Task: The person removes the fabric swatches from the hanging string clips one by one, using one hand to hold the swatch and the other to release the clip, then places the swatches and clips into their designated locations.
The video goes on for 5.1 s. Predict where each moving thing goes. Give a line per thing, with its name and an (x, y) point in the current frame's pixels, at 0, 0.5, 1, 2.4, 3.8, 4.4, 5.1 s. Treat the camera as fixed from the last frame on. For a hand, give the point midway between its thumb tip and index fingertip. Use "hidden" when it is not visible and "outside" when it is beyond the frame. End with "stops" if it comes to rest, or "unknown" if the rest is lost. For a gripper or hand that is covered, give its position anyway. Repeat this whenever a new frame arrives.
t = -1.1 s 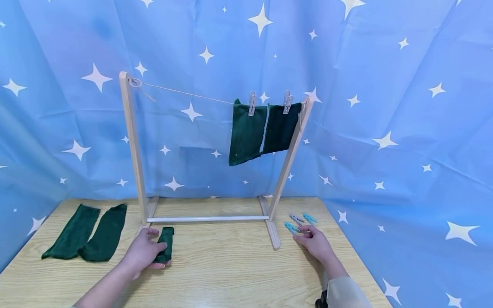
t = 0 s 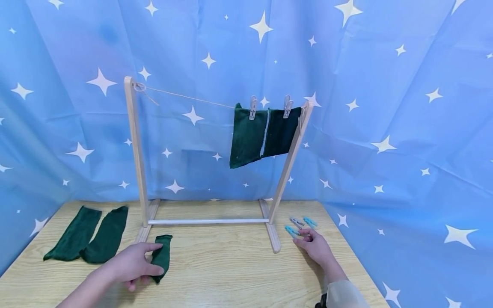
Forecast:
left hand: (169, 259) (168, 267) (166, 259) (165, 255) (226, 166) (242, 130) (252, 128)
right hand: (303, 237) (303, 237) (303, 238) (304, 237) (284, 144) (263, 99) (258, 99)

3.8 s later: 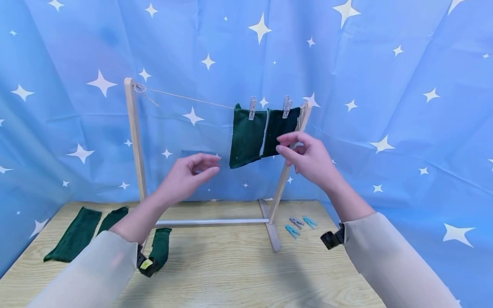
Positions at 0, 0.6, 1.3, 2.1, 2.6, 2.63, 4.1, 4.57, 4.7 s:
large dark green fabric swatch: (247, 137) (247, 137) (246, 140) (243, 140) (236, 155) (236, 157) (199, 228) (193, 240) (192, 244)
gray clothespin: (252, 109) (252, 109) (253, 110) (256, 108) (270, 106) (271, 108) (313, 240) stops
left hand: (226, 166) (241, 130) (251, 128) (248, 126) (242, 133) (241, 134) (206, 203) (202, 216) (200, 222)
right hand: (284, 144) (262, 99) (257, 100) (265, 103) (283, 101) (284, 103) (324, 240) stops

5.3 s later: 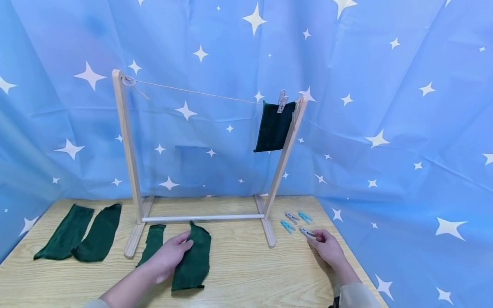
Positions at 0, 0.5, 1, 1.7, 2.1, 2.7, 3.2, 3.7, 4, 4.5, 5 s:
large dark green fabric swatch: (193, 258) (181, 264) (179, 266) (183, 257) (183, 257) (180, 256) (181, 257) (181, 257) (180, 258) (181, 264) (181, 264)
left hand: (199, 237) (188, 243) (184, 267) (191, 261) (195, 261) (196, 263) (196, 264) (196, 265) (194, 264) (195, 237) (207, 218)
right hand: (317, 236) (317, 237) (316, 237) (317, 237) (317, 237) (317, 237) (317, 236) (317, 236) (318, 235) (326, 220) (317, 194)

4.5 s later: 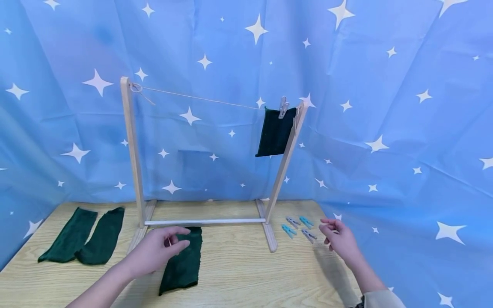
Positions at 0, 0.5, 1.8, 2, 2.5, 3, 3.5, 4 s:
short very dark green fabric swatch: (275, 132) (275, 132) (275, 132) (275, 132) (275, 133) (268, 134) (266, 136) (267, 141)
left hand: (197, 239) (209, 221) (265, 136) (269, 129) (276, 123) (271, 126) (266, 125) (265, 123)
right hand: (327, 224) (318, 197) (304, 100) (302, 94) (287, 96) (285, 102) (289, 101) (300, 97)

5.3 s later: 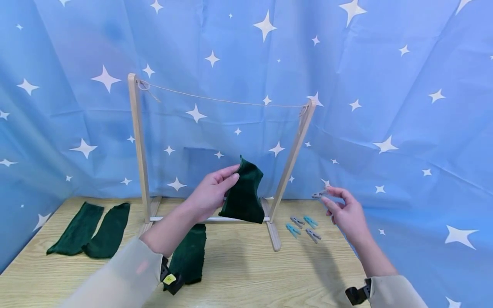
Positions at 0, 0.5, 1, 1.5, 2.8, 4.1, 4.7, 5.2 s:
short very dark green fabric swatch: (244, 193) (236, 213) (233, 225) (232, 235) (238, 253) (239, 250) (239, 254) (237, 253)
gray clothespin: (320, 194) (314, 238) (311, 247) stops
left hand: (245, 170) (238, 191) (236, 203) (235, 214) (234, 232) (246, 268) (247, 268) (247, 262)
right hand: (329, 193) (325, 236) (322, 251) stops

